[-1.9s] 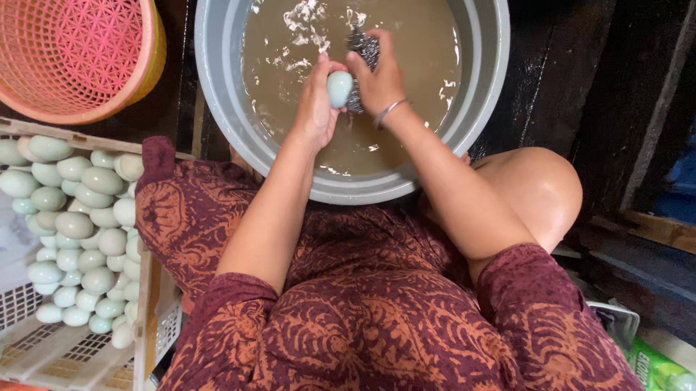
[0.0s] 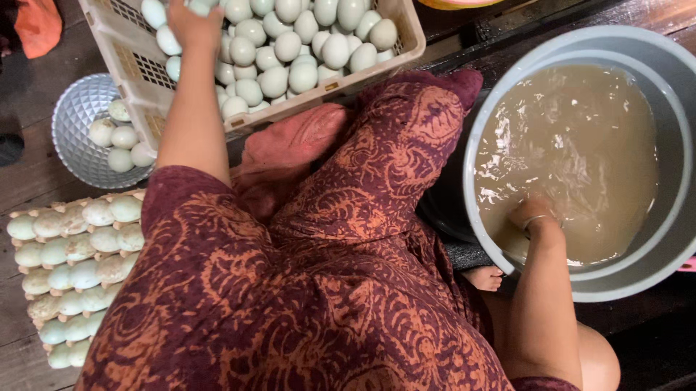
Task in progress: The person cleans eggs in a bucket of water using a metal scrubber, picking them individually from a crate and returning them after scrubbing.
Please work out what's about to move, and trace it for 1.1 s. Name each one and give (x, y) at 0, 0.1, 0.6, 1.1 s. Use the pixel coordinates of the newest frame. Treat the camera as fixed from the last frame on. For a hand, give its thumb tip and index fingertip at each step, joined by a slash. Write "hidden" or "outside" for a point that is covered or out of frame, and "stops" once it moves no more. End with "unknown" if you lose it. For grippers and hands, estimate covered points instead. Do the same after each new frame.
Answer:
pale blue-green egg: (200, 7) (198, 16) (177, 5) hidden
left hand: (221, 5)/outside (220, 17)/(186, 6) (198, 20)/(177, 0) (560, 158)/(567, 155)
right hand: (515, 209)/(519, 220) (519, 216)/(519, 219) (520, 213)/(514, 211) (486, 224)/(492, 208)

